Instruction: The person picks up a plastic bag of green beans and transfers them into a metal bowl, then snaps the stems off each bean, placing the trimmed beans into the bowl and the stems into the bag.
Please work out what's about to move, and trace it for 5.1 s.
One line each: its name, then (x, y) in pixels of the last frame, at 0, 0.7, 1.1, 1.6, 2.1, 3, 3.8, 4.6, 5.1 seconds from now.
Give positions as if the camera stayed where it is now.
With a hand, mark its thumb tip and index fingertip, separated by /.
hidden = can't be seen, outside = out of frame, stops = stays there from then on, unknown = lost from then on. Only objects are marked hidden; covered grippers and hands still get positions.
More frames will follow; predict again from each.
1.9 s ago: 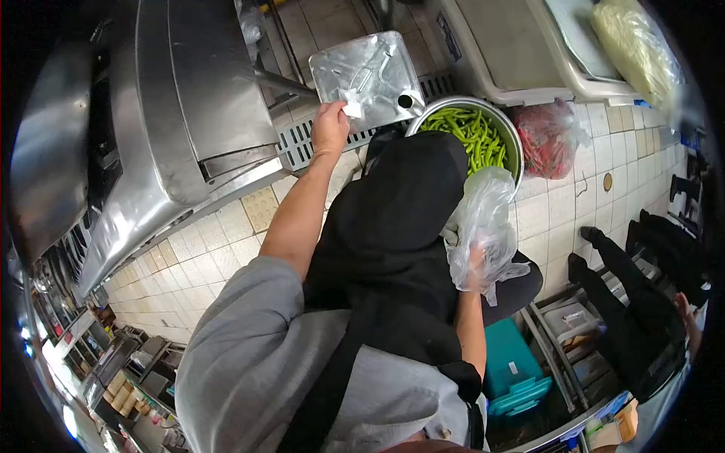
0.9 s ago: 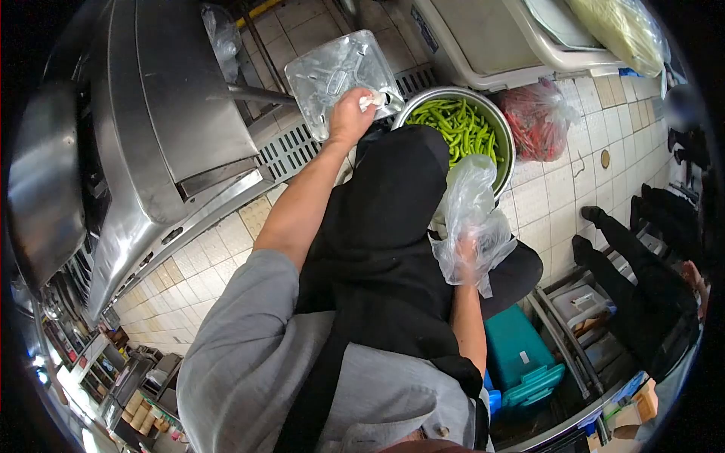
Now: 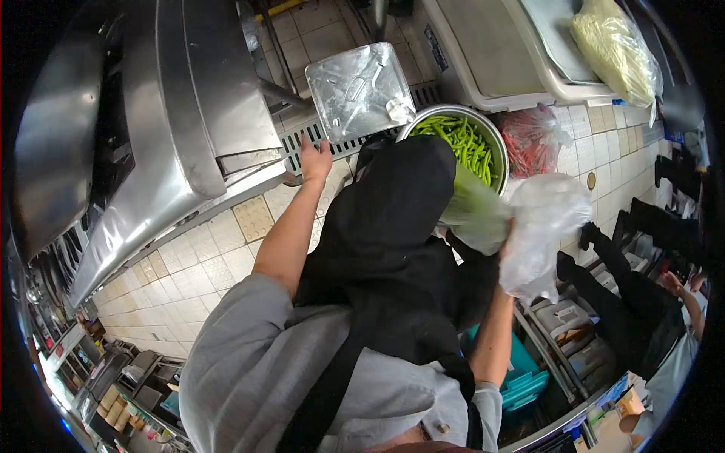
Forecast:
clear plastic bag of green pods: (510, 221) (536, 89) (372, 75) (381, 85) (378, 111) (401, 190) (449, 166) (410, 116) (416, 109)
left hand: (320, 140)/(294, 131) (334, 143)/(333, 148) (327, 148)/(307, 130) (326, 107)/(329, 105) (370, 203)/(350, 162) (396, 165)/(384, 140) (494, 123)/(490, 102) (403, 62)/(402, 49) (415, 25)/(415, 10)
right hand: (513, 225)/(522, 212) (645, 111)/(639, 91) (387, 83)/(388, 73) (396, 76)/(396, 61) (419, 141)/(413, 126) (492, 222)/(503, 207) (408, 203)/(408, 181) (406, 183)/(405, 170) (443, 156)/(457, 129)

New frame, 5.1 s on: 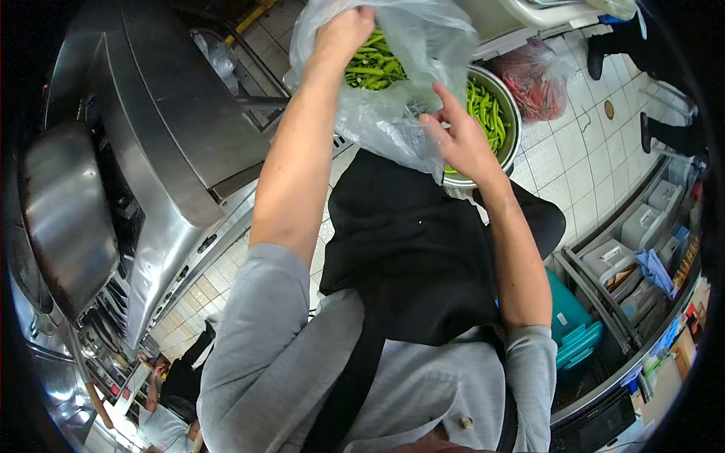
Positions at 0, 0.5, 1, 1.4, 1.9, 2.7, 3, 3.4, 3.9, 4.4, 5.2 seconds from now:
small bunch of green pods: hidden hidden (380, 54) (371, 60) (444, 160) (520, 237) (542, 253) (519, 256) (508, 258) (497, 253) (495, 268)
left hand: (357, 0)/outside (375, 71)/(377, 64) (379, 60)/(375, 51) (369, 25)/(381, 30) (445, 182)/(439, 168) (507, 252)/(525, 229) (533, 268)/(567, 246) (508, 268)/(501, 255) (502, 270)/(505, 255) (495, 269)/(495, 254) (494, 273)/(490, 265)
right hand: (426, 121)/(436, 88) (451, 153)/(447, 131) (483, 178)/(481, 161) (477, 184)/(475, 165) (485, 210)/(485, 185) (526, 237)/(516, 237) (546, 243)/(535, 236) (547, 256)/(538, 247) (517, 263)/(505, 249) (497, 262)/(486, 248) (513, 271)/(497, 270)

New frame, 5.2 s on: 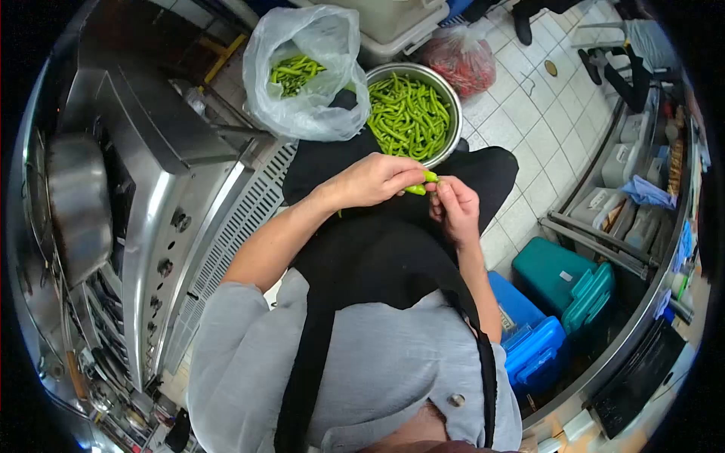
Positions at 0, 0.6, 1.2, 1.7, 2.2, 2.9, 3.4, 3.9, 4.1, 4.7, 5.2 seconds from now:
small bunch of green pods: (421, 182) (434, 137) hidden hidden hidden hidden hidden hidden hidden hidden hidden
small bunch of green pods: hidden hidden hidden hidden hidden (291, 69) (372, 123) (405, 140) (421, 151) hidden hidden
left hand: (416, 181)/(417, 183) (434, 135)/(445, 115) (386, 138)/(390, 120) (360, 119)/(369, 103) (289, 87)/(288, 83) (292, 72)/(295, 74) (362, 137)/(370, 125) (402, 149)/(398, 155) (412, 149)/(412, 164) (294, 76)/(294, 75) (294, 65)/(291, 63)
right hand: (442, 182)/(428, 188) (445, 181)/(431, 183) (402, 122)/(384, 120) (382, 109)/(360, 108) (433, 143)/(413, 136) (414, 139)/(403, 135) (368, 147)/(362, 131) (402, 171)/(398, 173) (406, 180)/(403, 180) (397, 179)/(392, 177) (396, 167)/(392, 166)

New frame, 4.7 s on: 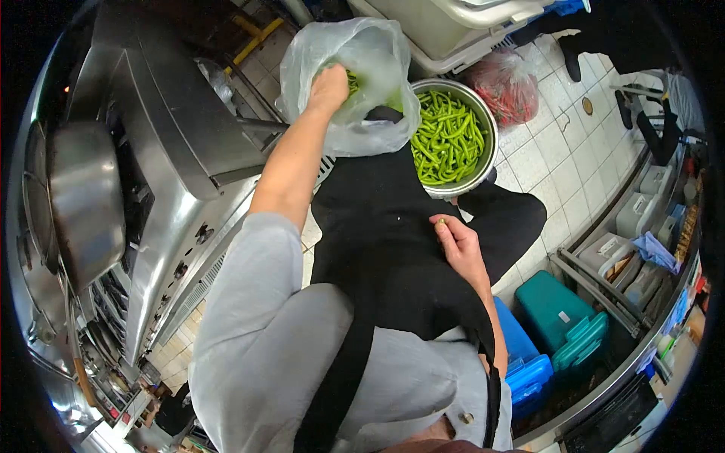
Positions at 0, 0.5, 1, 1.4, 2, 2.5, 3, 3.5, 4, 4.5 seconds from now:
small bunch of green pods: hidden (343, 70) (433, 225) (462, 229) hidden hidden hidden hidden hidden hidden
small bunch of green pods: hidden hidden hidden hidden hidden hidden (339, 77) (305, 96) (441, 170) (460, 189)
bunch of green stem ends: (441, 222) (444, 209) (437, 223) (470, 227) (478, 221) (475, 203) (469, 195) (464, 192) (463, 196) (462, 212)
left hand: (339, 82)/(338, 81) (346, 75)/(341, 71) (422, 232)/(420, 223) (453, 241)/(458, 229) (458, 133)/(458, 121) (338, 73)/(330, 70) (337, 86)/(329, 79) (301, 88)/(304, 83) (444, 161)/(448, 154) (464, 191)/(472, 190)
right hand: (439, 226)/(434, 222) (441, 214)/(436, 210) (438, 227)/(434, 214) (469, 231)/(459, 231) (480, 226)/(465, 223) (476, 207)/(464, 204) (470, 199)/(459, 198) (463, 198)/(452, 191) (457, 205)/(447, 191) (449, 220)/(453, 204)

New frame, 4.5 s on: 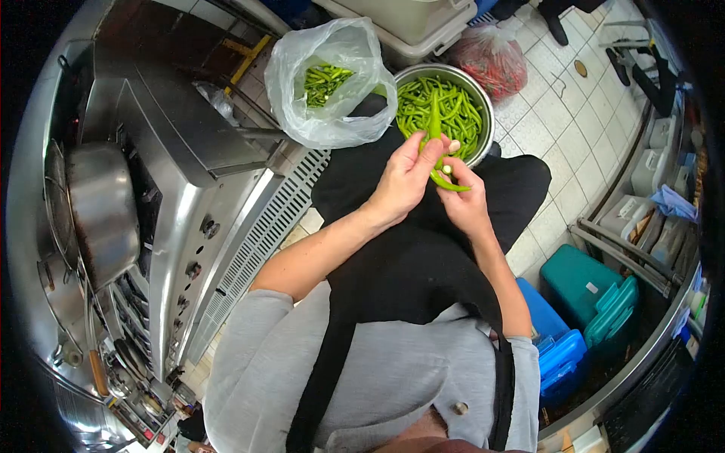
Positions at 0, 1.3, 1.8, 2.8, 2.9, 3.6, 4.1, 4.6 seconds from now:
clear plastic bag of green pods: (330, 84) (330, 84) (330, 84) (330, 84) (330, 84) (330, 84) (330, 84) (326, 109)
small bunch of green pods: (436, 145) (425, 182) (440, 180) (440, 154) (441, 145) hidden hidden hidden
bunch of green stem ends: (446, 170) (462, 179) (454, 190) (461, 191) (461, 191) (338, 104) hidden hidden
left hand: (434, 141)/(446, 142) (436, 199)/(441, 186) (449, 189)/(444, 176) (442, 148)/(443, 165) (441, 119)/(449, 128) (289, 116)/(252, 108) (257, 129)/(241, 133) (320, 111)/(318, 108)
right hand: (435, 180)/(436, 164) (460, 184)/(451, 176) (444, 196)/(435, 188) (457, 199)/(448, 193) (454, 196)/(445, 192) (336, 112)/(331, 107) (314, 106)/(308, 86) (326, 163)/(321, 158)

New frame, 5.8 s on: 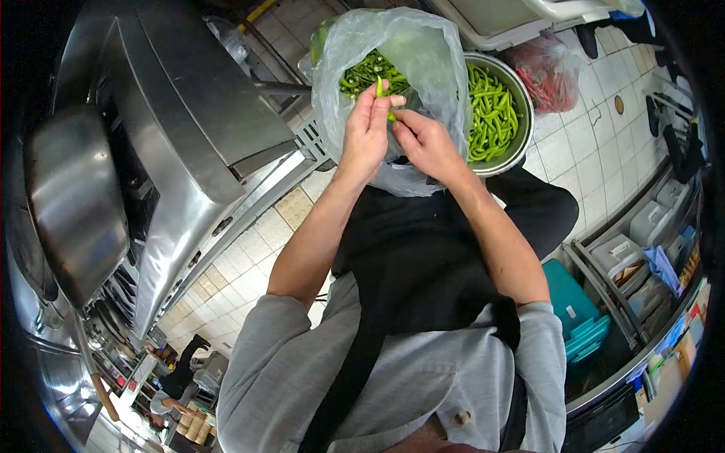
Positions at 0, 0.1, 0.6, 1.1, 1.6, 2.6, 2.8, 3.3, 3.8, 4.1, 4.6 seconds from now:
small bunch of green pods: hidden hidden hidden hidden (390, 84) (392, 130) (395, 138) (385, 149) (379, 176) (507, 148) hidden
left hand: (381, 96)/(389, 86) (383, 97)/(392, 88) (355, 63)/(361, 64) (358, 72)/(351, 79) (384, 94)/(382, 78) (375, 132)/(387, 115) (378, 147)/(392, 126) (396, 144)/(403, 125) (372, 169)/(372, 148) (516, 165)/(496, 121) (404, 75)/(394, 65)
right hand: (399, 126)/(394, 122) (403, 128)/(396, 124) (402, 126)/(394, 117) (403, 120)/(401, 88) (404, 117)/(408, 89) (414, 139)/(411, 133) (412, 146)/(408, 138) (422, 147)/(407, 150) (412, 120)/(410, 72) (549, 170)/(552, 154) (523, 188)/(520, 176)

